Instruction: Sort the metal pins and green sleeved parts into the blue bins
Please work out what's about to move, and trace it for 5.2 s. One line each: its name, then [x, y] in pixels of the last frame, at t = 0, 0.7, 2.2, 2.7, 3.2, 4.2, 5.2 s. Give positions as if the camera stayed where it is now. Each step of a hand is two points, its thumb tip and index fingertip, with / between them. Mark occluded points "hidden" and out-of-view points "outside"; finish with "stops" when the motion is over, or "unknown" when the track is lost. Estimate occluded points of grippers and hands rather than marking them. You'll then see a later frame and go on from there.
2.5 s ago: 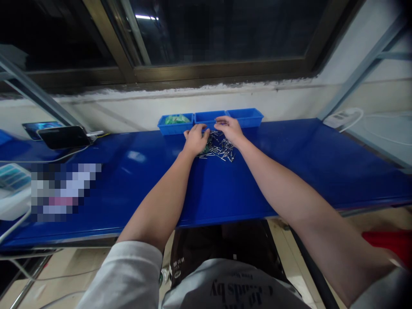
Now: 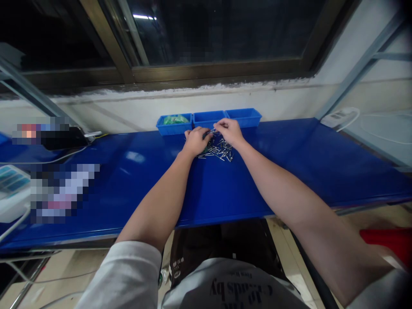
right hand: [213, 124]/[214, 128] [229, 130]/[236, 116] [216, 141]/[213, 143] [214, 128]/[212, 130] [213, 129]/[211, 129] [232, 128]/[239, 111] [212, 142]/[213, 138]

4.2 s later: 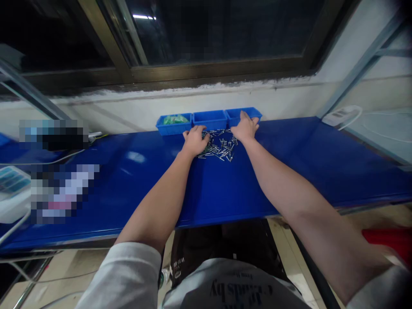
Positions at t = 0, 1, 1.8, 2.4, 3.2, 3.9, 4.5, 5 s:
right hand: [232, 127]/[239, 110] [212, 141]/[214, 138] [212, 141]/[211, 142] [210, 131]/[211, 130] [228, 125]/[228, 117] [228, 127]/[235, 113] [210, 140]/[209, 142] [211, 139]/[209, 142]

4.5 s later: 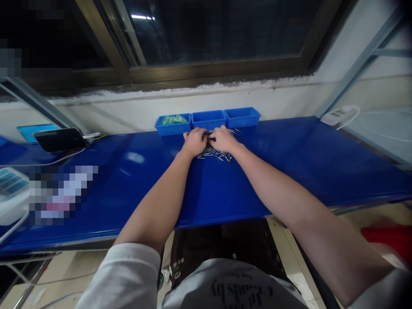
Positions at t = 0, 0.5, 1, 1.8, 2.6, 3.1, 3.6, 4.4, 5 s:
right hand: [209, 140]/[208, 142] [210, 140]/[208, 142] [214, 137]/[212, 141] [212, 129]/[212, 130] [235, 125]/[239, 114] [220, 130]/[218, 120] [211, 141]/[208, 141] [215, 129]/[213, 132] [210, 131]/[209, 132]

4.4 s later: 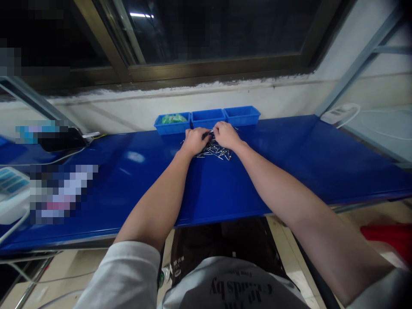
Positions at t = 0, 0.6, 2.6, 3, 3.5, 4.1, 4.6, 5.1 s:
small metal pin: hidden hidden hidden [212, 137] [209, 131] [209, 130] [226, 118] hidden
left hand: [209, 136]/[211, 133] [208, 133]/[208, 135] [207, 140]/[209, 141] [208, 140]/[210, 140] [208, 133]/[209, 137] [207, 133]/[208, 136] [206, 134]/[206, 131] [208, 134]/[207, 135]
right hand: [214, 128]/[213, 131] [210, 130]/[209, 131] [212, 139]/[211, 141] [212, 136]/[212, 139] [211, 132]/[208, 131] [210, 130]/[211, 131] [225, 119]/[225, 116] [228, 124]/[234, 111]

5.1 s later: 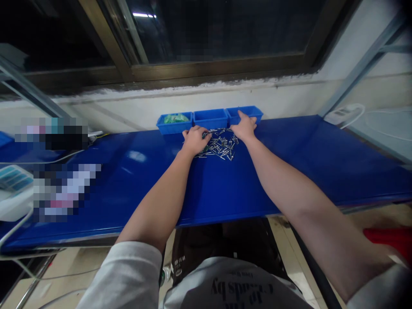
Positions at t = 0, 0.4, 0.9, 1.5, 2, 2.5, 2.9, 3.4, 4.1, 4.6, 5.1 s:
right hand: [230, 124]/[236, 110] [220, 128]/[219, 118] [213, 141]/[210, 141] [213, 136]/[213, 139] [211, 130]/[211, 133] [215, 129]/[215, 116] [213, 131]/[217, 116] [212, 143]/[211, 141] [211, 128]/[210, 131] [211, 122]/[212, 125] [211, 128]/[214, 129]

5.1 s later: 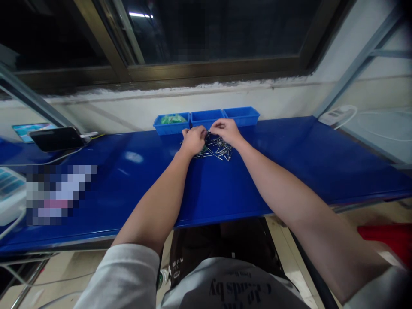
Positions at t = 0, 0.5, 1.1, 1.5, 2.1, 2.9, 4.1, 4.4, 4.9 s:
right hand: [208, 129]/[211, 130] [214, 125]/[213, 117] [215, 128]/[216, 115] [211, 145]/[210, 141] [211, 138]/[211, 140] [210, 128]/[211, 131] [223, 129]/[230, 115] [217, 128]/[217, 119] [210, 142]/[209, 144]

